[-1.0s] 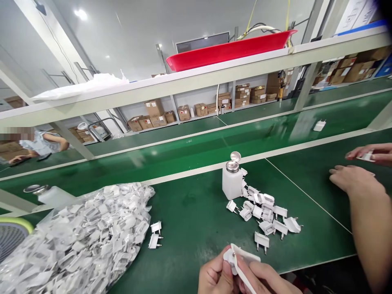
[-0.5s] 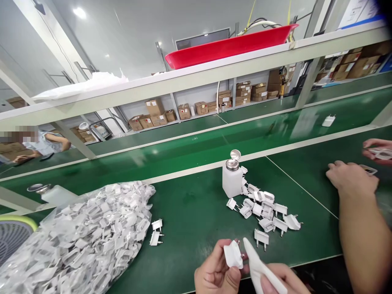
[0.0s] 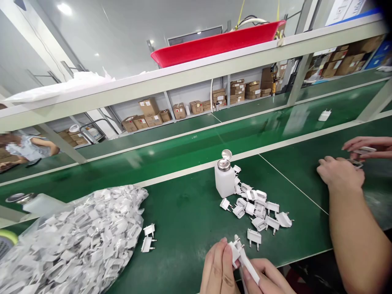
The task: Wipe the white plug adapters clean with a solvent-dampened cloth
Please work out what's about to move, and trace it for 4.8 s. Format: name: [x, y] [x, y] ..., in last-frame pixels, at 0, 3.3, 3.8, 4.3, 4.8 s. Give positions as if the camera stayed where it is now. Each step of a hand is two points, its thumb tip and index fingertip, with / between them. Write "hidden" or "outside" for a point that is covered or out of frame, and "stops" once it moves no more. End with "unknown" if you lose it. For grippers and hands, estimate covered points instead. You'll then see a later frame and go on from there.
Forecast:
folded white cloth: [248, 268] hidden hidden [252, 263] [281, 263]
white two-pin plug adapter: [234, 251] [233, 229] [232, 234] [233, 238] [226, 228]
left hand: [229, 261]/[230, 247] [231, 228]/[238, 226] [240, 239]/[236, 228] [240, 244]/[236, 231] [226, 231]/[227, 224]

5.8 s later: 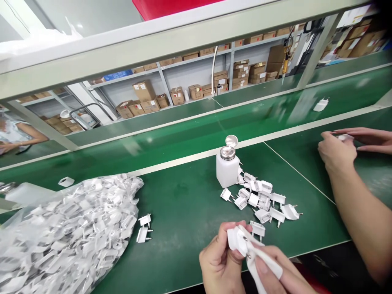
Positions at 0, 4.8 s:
folded white cloth: [262, 260] [288, 156]
white two-pin plug adapter: [143, 234] [150, 232]
left hand: [247, 247]/[239, 228] [159, 240]/[165, 235]
right hand: [286, 168]/[281, 159] [282, 160]/[273, 157]

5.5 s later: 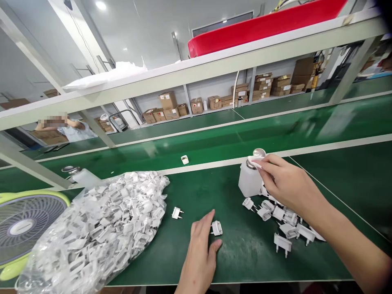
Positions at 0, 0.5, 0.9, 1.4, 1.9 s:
folded white cloth: [257, 162] [267, 201] [229, 233] [223, 229] [231, 246]
white two-pin plug adapter: [216, 228] [220, 232] [220, 236] [221, 236] [221, 240]
left hand: [212, 237]/[215, 212] [218, 234]/[211, 221] [212, 243]/[223, 227] [214, 238]/[227, 226] [212, 239]/[224, 230]
right hand: [262, 169]/[253, 164] [270, 201]/[265, 206] [236, 253]/[220, 234] [228, 234]/[221, 241] [239, 265]/[223, 246]

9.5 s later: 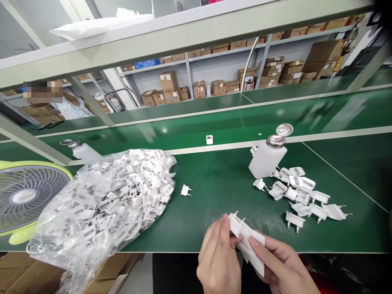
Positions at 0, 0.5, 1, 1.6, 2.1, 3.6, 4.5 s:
folded white cloth: [251, 247] [254, 238] [248, 231] [242, 217] [259, 213] [242, 220] [244, 226]
white two-pin plug adapter: [236, 225] [228, 222] [235, 227] [233, 217] [234, 219] [233, 227] [233, 224]
left hand: [227, 235]/[232, 223] [229, 220]/[234, 217] [230, 222]/[239, 225] [240, 218]/[242, 231] [242, 223]/[242, 227] [244, 239]/[242, 241] [243, 236]/[242, 234]
right hand: [248, 238]/[239, 243] [261, 241]/[253, 230] [258, 255]/[238, 230] [255, 233]/[234, 216] [262, 223]/[253, 207] [258, 240]/[234, 223] [257, 244]/[234, 227]

